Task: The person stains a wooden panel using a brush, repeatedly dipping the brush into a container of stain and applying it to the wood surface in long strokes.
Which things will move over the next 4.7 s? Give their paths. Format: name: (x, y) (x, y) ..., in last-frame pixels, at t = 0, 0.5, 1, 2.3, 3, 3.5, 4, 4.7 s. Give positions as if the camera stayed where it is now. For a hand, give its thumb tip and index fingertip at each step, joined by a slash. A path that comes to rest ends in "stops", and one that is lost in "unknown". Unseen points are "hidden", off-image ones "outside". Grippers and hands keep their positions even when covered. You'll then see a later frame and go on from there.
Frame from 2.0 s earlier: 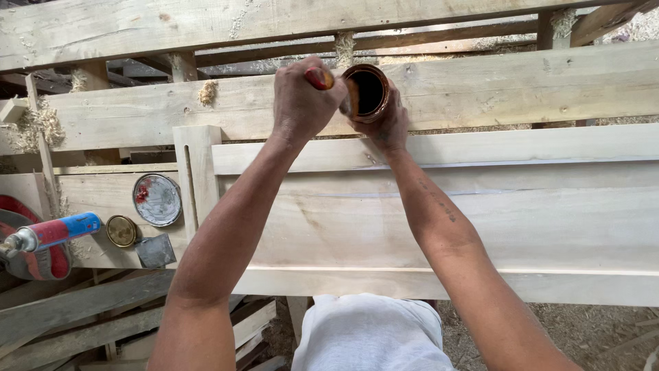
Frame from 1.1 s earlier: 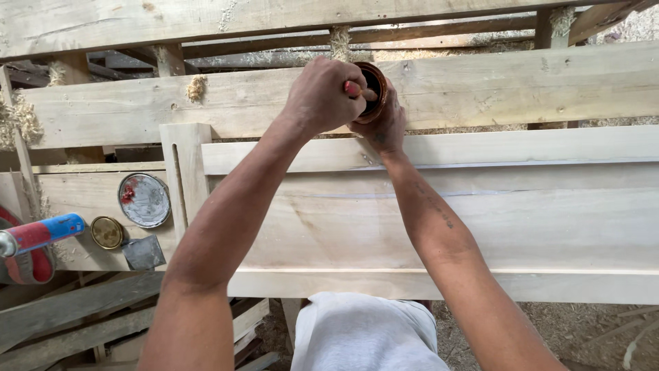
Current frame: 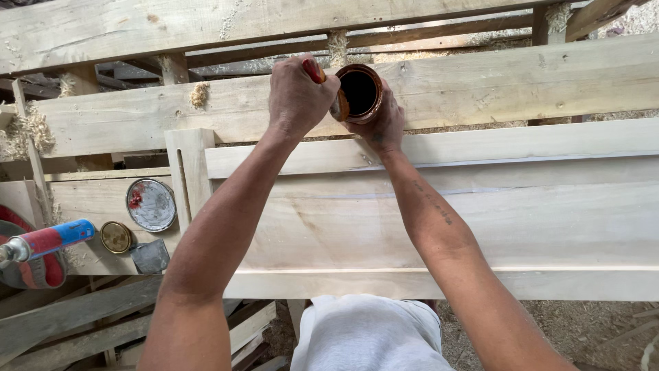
paintbrush with orange and red handle: (327, 88) (366, 90) (324, 86) (287, 199) (226, 200) (234, 229) (225, 261) (250, 242)
orange can of wood stain: (358, 95) (369, 94) (358, 92) (346, 105) stops
left hand: (326, 77)/(320, 93) (360, 93)/(366, 96) (316, 75)/(314, 92) (264, 214)/(279, 209) (249, 207)/(237, 201) (250, 227)/(244, 227) (229, 260)/(228, 263) (252, 251)/(256, 243)
right hand: (339, 119)/(377, 77) (343, 120)/(378, 75) (343, 123)/(378, 78) (403, 138)/(426, 104) (397, 236)/(399, 221) (399, 229)/(400, 217) (417, 237)/(419, 226) (423, 250)/(425, 240)

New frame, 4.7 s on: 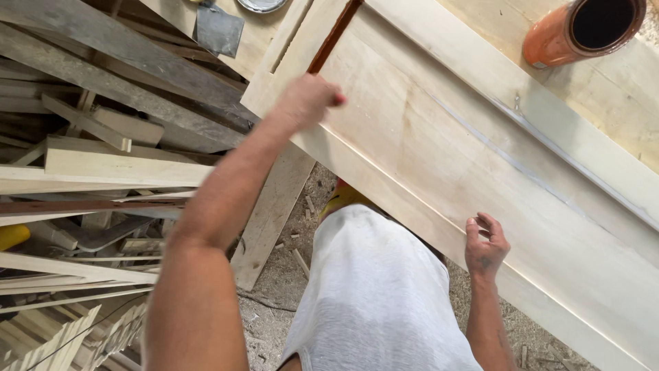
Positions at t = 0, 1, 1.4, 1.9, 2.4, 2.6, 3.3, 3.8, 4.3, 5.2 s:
paintbrush with orange and red handle: (335, 99) (332, 71) (310, 100) (358, 33) (362, 35) (353, 35) (365, 49) (358, 40) (319, 69) (314, 74)
left hand: (331, 109)/(337, 105) (331, 74)/(327, 67) (323, 92)/(318, 88) (364, 45)/(364, 35) (363, 37)/(364, 31) (359, 34)/(353, 29) (360, 56)/(356, 71) (354, 37)/(354, 39) (313, 80)/(328, 56) (312, 86)/(309, 63)
right hand: (473, 223)/(479, 217) (447, 237)/(457, 229) (444, 236)/(453, 231) (447, 239)/(457, 233) (456, 243)/(462, 240) (454, 238)/(462, 233) (461, 245)/(470, 245) (455, 235)/(462, 236) (447, 218)/(453, 217) (441, 226)/(447, 225)

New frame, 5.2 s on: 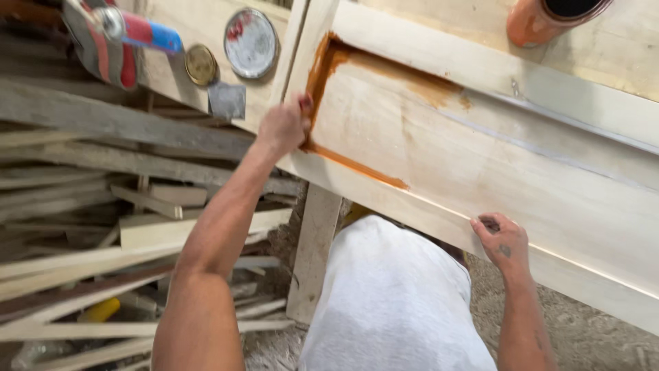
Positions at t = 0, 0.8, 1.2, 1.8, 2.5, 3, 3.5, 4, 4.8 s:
paintbrush with orange and red handle: (305, 109) (307, 132) (382, 160) outside outside outside outside outside (248, 60)
orange can of wood stain: (551, 16) (551, 16) (551, 16) (551, 16) outside outside outside outside outside
left hand: (306, 120)/(298, 101) (334, 129)/(335, 123) (388, 148)/(382, 135) outside outside outside outside outside (249, 62)/(241, 58)
right hand: (472, 218)/(480, 215) (487, 235)/(498, 221) (496, 236)/(509, 225) (515, 174)/(563, 163) (504, 7)/outside outside (407, 2)/outside outside (421, 10)/outside

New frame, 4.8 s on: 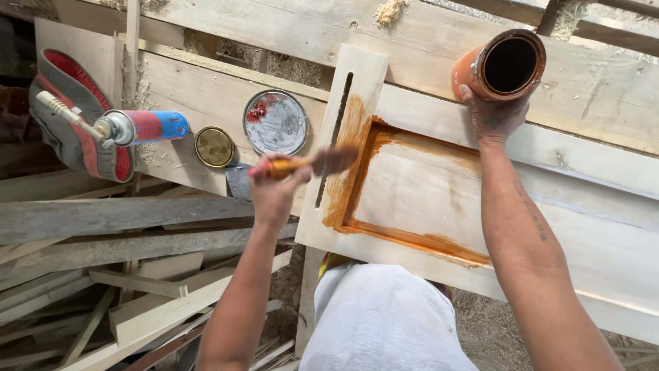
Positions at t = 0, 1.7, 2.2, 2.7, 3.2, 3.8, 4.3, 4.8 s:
paintbrush with orange and red handle: (306, 164) (312, 274) (321, 277) (315, 198) (363, 95) (316, 20) (320, 59) (320, 34)
orange can of wood stain: (499, 68) hidden hidden (499, 92) (500, 71) (500, 72) (495, 66) (498, 65)
left hand: (307, 167)/(297, 163) (323, 276)/(319, 276) (324, 292)/(322, 290) (321, 208)/(320, 208) (367, 101)/(363, 72) (324, 8)/(313, 9) (318, 60)/(304, 67) (321, 30)/(309, 37)

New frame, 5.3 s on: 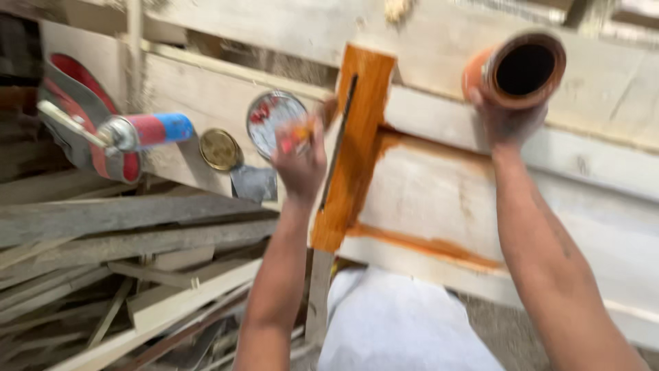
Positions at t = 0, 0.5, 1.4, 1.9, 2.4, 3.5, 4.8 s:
paintbrush with orange and red handle: (309, 126) (323, 106) (307, 140) (287, 257) (285, 291) hidden hidden
orange can of wood stain: (515, 71) (515, 75) (515, 72) (509, 65) (504, 58) (519, 61) (509, 87)
left hand: (321, 111)/(312, 106) (328, 99)/(322, 96) (316, 141)/(309, 140) (294, 257)/(282, 261) (289, 276)/(280, 279) unknown
right hand: (473, 93)/(539, 67) (474, 97)/(534, 71) (493, 90)/(538, 65) unknown

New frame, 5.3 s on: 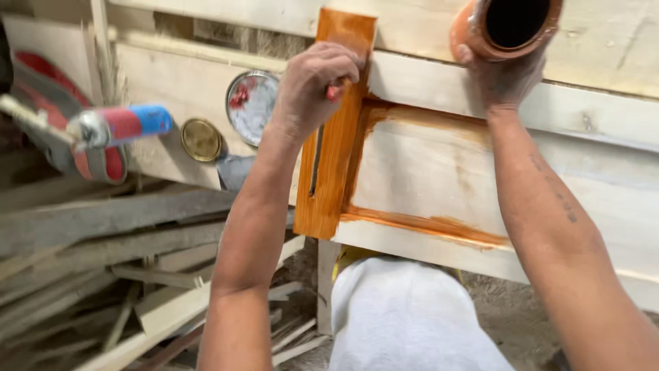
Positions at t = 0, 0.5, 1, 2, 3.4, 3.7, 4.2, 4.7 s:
paintbrush with orange and red handle: (342, 68) (312, 221) (308, 281) (574, 253) (373, 265) (455, 277) (396, 259) (365, 234)
orange can of wood stain: (505, 26) hidden hidden (541, 231) (600, 247) (638, 257) outside outside
left hand: (346, 63)/(348, 66) (301, 245)/(312, 240) (307, 296)/(311, 294) (584, 247)/(574, 246) (376, 265)/(366, 265) (460, 278)/(460, 283) (395, 251)/(399, 258) (369, 232)/(370, 233)

